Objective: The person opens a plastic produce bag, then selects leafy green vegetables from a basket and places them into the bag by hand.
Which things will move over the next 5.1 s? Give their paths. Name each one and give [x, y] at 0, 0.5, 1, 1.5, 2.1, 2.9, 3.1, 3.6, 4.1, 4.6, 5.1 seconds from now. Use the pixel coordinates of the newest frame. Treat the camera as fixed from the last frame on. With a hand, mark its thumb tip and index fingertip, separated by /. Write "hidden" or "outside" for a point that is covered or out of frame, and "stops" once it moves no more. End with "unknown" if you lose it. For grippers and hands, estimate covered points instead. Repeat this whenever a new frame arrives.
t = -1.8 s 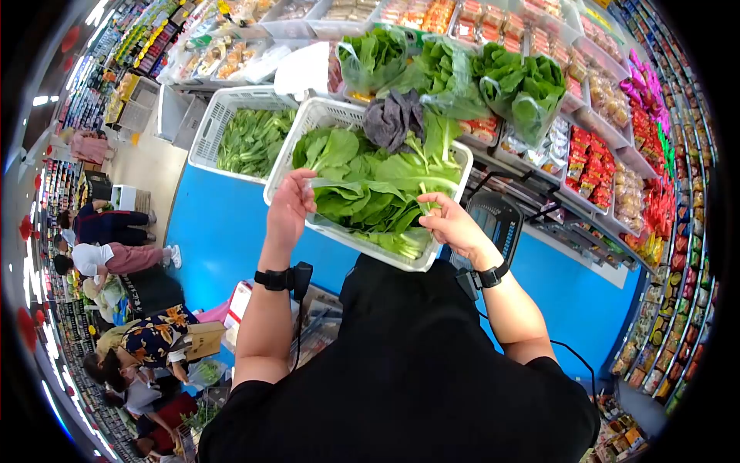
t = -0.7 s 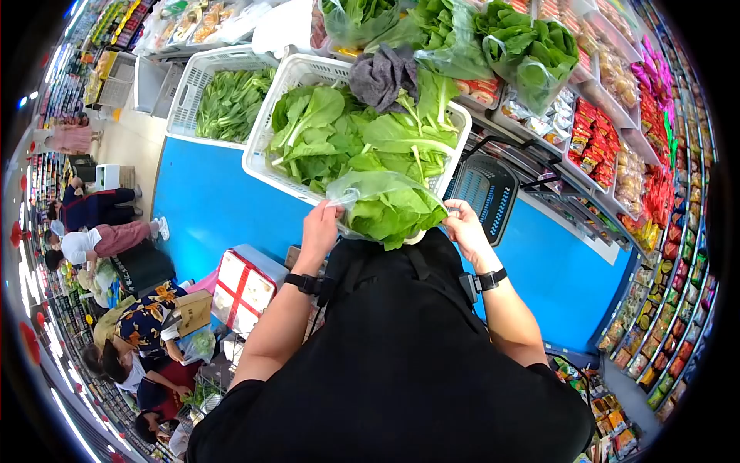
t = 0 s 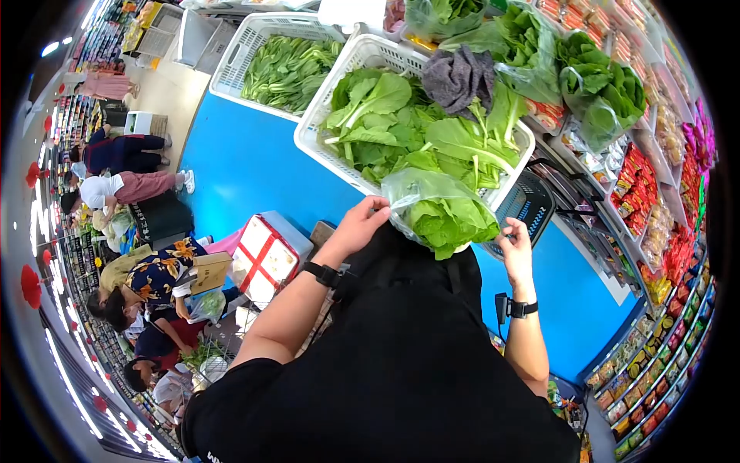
clear plastic produce bag of greens: [439, 213] [423, 203] stops
broad green leaf with pale stalk: [380, 97] [377, 92] [406, 109] [404, 109] hidden hidden hidden hidden hidden hidden hidden
loose green leaf with pale stalk: hidden hidden [357, 71] [375, 77] [365, 94] hidden hidden hidden hidden hidden hidden
left hand: [388, 210]/[386, 204] [351, 136]/[347, 118] [376, 146]/[382, 125] [370, 84]/[370, 62] [359, 135]/[360, 123] [414, 92]/[416, 90] [419, 95]/[419, 92] [389, 138]/[400, 124] [377, 155]/[380, 146] [380, 141]/[383, 133] [368, 125]/[370, 109]
right hand: [498, 235]/[506, 218] [504, 254]/[510, 251] [447, 281]/[453, 280] [436, 285]/[441, 284] [432, 281]/[437, 278] [434, 301]/[435, 297] [433, 308]/[433, 308] [468, 167]/[470, 169] [453, 175]/[458, 170] [445, 167]/[452, 160] [412, 142]/[425, 132]

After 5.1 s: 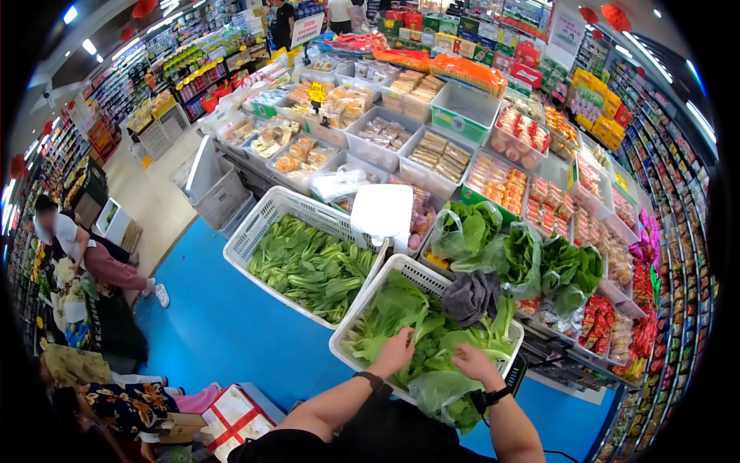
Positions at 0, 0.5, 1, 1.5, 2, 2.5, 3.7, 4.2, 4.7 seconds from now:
long leafy green vegetable bunch: hidden hidden hidden hidden hidden [394, 310] [398, 316] [442, 305] [494, 306]
left hand: [410, 343]/[411, 329] [409, 339]/[408, 336] [380, 336]/[365, 328] [394, 345]/[384, 341] [374, 336]/[370, 335] [370, 323]/[367, 319] [369, 333]/[365, 333] [399, 334]/[404, 331] [460, 360]/[455, 335]
right hand: [452, 358]/[456, 347] [421, 342]/[423, 335] [430, 360]/[435, 350] [436, 360]/[439, 352] [430, 363]/[433, 354] [435, 365]/[438, 356] [444, 370]/[447, 357] [451, 361]/[450, 348] [472, 343]/[472, 338]

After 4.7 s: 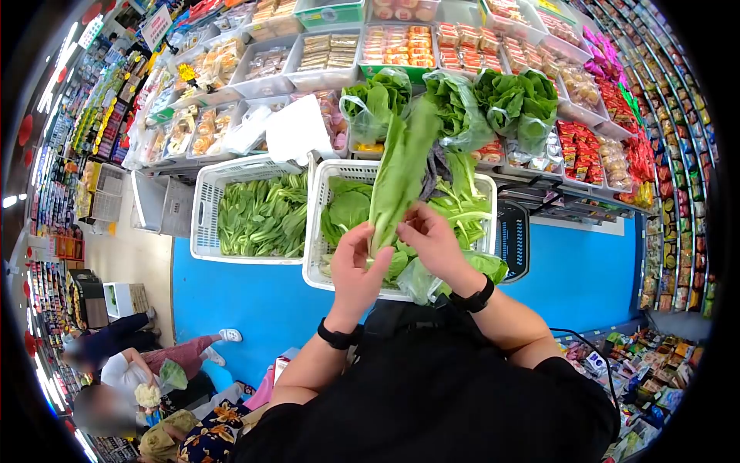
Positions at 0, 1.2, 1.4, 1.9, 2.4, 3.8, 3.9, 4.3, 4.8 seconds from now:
clear plastic produce bag of greens: [445, 278] [445, 278] [445, 278] [439, 283] [433, 282] [440, 285] [440, 285] [439, 289] [430, 291]
long leafy green vegetable bunch: [401, 171] [478, 220] [526, 226] [515, 258] [494, 275] [453, 279] [451, 278] hidden hidden
left hand: [388, 249]/[370, 223] [395, 251]/[392, 241] [411, 273]/[408, 277] [423, 278]/[420, 281] [436, 280]/[429, 272] [426, 268]/[424, 261] [423, 266]/[420, 261] [428, 261]/[425, 258] [422, 265]/[422, 261]
right hand: [397, 223]/[397, 217] [502, 217]/[497, 194] [541, 228]/[535, 207] [519, 262]/[516, 250] [491, 281]/[485, 268] [472, 286]/[455, 271] [475, 285]/[450, 274] [457, 268]/[438, 262] [443, 264]/[442, 261]

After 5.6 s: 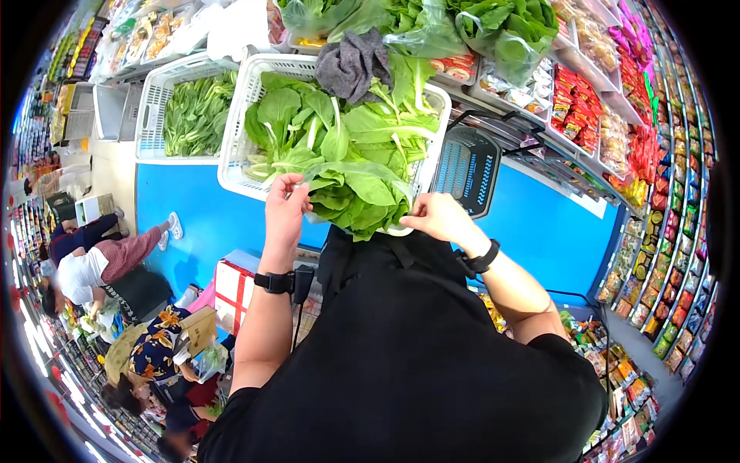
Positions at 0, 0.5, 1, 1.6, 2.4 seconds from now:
clear plastic produce bag of greens: [357, 199] [362, 202] [390, 198] [377, 214] [418, 209]
left hand: [305, 181]/[300, 175] [311, 203]/[305, 191] [310, 207]/[307, 192] [279, 199]/[283, 184] [349, 212]/[361, 197]
right hand: [405, 218]/[420, 216] [416, 207]/[421, 210] [460, 170]/[470, 175] [449, 191]/[450, 179] [498, 187]/[501, 167]

